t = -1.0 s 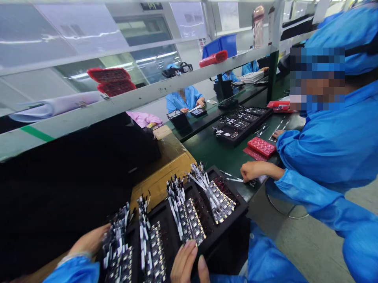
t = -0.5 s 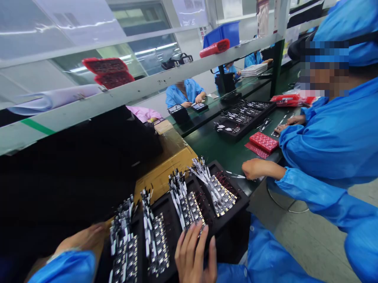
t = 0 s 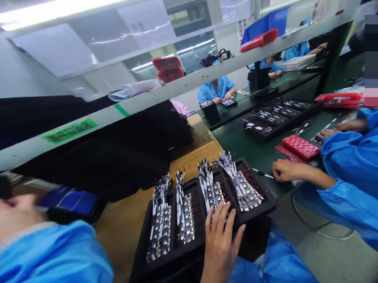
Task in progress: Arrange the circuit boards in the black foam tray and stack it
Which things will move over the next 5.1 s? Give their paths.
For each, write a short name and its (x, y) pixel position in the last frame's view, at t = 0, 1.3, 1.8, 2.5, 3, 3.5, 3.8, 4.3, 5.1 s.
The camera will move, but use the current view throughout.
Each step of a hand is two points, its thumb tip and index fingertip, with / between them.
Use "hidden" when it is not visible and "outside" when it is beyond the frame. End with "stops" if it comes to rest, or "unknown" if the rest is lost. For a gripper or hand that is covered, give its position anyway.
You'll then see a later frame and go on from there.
left hand: (242, 228)/(239, 210) (247, 215)/(246, 206) (247, 211)/(246, 202) stops
right hand: (278, 183)/(272, 183) (268, 171)/(268, 167) (245, 197)/(245, 190) (256, 190)/(245, 187) (246, 210)/(237, 191) (247, 209)/(239, 186) (247, 205)/(242, 189) (262, 196)/(263, 194) (274, 171)/(276, 174)

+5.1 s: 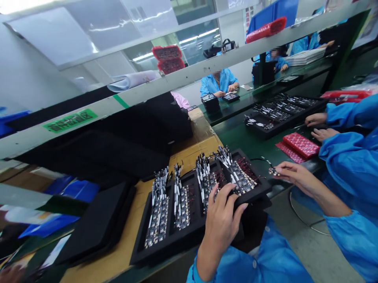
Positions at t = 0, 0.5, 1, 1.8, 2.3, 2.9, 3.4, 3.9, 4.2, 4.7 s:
black foam tray of circuit boards: (196, 203) (196, 203) (196, 203) (196, 203) (196, 203) (197, 200) (195, 201) (186, 185) (184, 182) (183, 187)
small circuit board with cable: (272, 170) (272, 162) (289, 156) hidden hidden hidden hidden hidden hidden hidden
left hand: (244, 205)/(244, 198) (246, 210)/(249, 202) (244, 207)/(244, 201) (220, 219)/(218, 203) (135, 231)/(135, 224) (144, 233)/(145, 225) (141, 232)/(142, 225) (124, 223)/(126, 214) (128, 211)/(131, 203) (129, 220)/(127, 213)
right hand: (273, 168)/(275, 172) (275, 164)/(275, 161) (290, 157)/(290, 157) (266, 176)/(264, 174) unknown

